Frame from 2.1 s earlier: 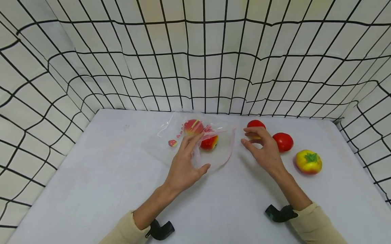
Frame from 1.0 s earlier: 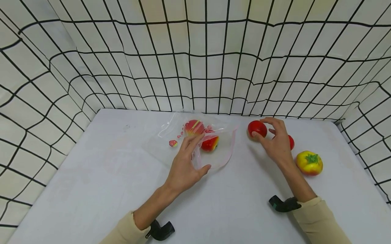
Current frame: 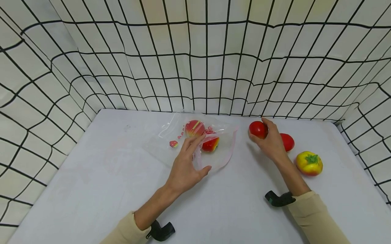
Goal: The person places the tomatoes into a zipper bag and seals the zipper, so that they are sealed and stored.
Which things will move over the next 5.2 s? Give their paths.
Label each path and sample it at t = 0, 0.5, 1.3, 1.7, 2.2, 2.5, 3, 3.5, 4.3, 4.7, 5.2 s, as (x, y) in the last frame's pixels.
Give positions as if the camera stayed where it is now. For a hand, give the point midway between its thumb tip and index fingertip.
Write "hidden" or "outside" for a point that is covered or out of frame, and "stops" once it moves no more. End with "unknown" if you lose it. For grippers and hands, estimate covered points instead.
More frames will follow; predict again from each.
red tomato: (258, 130) (253, 133) (252, 133) (253, 133) (252, 136) (251, 138) (249, 140) (246, 143) (236, 148) (235, 149) (233, 149)
right hand: (248, 127) (245, 133) (246, 134) (247, 135) (246, 137) (245, 139) (244, 143) (241, 146) (232, 149) (231, 151) (229, 150)

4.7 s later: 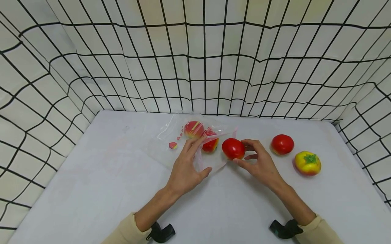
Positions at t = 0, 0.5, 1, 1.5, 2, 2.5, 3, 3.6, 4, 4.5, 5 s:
red tomato: (233, 149) (231, 149) (227, 148) (225, 146) (223, 145) (221, 143) (217, 141) (216, 146) stops
right hand: (230, 151) (228, 151) (225, 149) (224, 148) (223, 147) (221, 148) (219, 147) (223, 148) (227, 148) (233, 145) (242, 143)

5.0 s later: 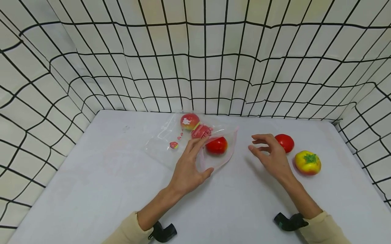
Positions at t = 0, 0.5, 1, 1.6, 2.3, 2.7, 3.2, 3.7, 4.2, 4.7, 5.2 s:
red tomato: (283, 144) (283, 144) (283, 144) (283, 144) (283, 144) (284, 146) (283, 145) (281, 139) (272, 140) (260, 143) (250, 147)
right hand: (243, 143) (251, 140) (259, 137) (269, 135) (273, 139) (273, 142) (272, 144) (271, 138) (264, 140) (253, 144) (244, 148)

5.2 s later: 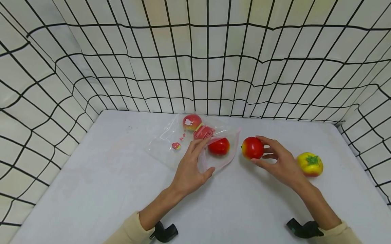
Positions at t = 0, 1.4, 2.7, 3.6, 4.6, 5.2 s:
red tomato: (252, 148) (236, 157) (224, 160) (216, 157) (209, 158) (206, 156)
right hand: (246, 148) (232, 159) (220, 162) (214, 159) (211, 159) (207, 160)

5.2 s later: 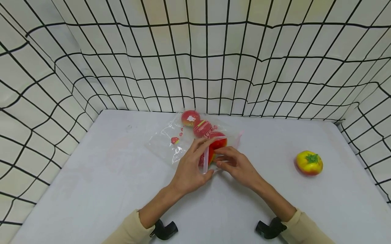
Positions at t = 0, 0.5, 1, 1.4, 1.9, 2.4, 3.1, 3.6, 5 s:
right hand: (207, 159) (215, 156) (230, 150) (238, 150) (254, 147) (265, 146) (282, 144) (296, 144) (298, 155)

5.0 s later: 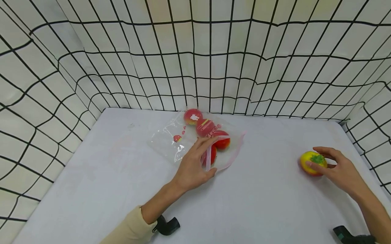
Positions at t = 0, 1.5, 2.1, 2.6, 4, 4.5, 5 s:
yellow tomato with green stem: (313, 163) (291, 158) (274, 153) (263, 156) (234, 161) (227, 161) (224, 160)
right hand: (301, 155) (282, 157) (271, 153) (260, 157) (232, 163) (226, 163) (222, 161)

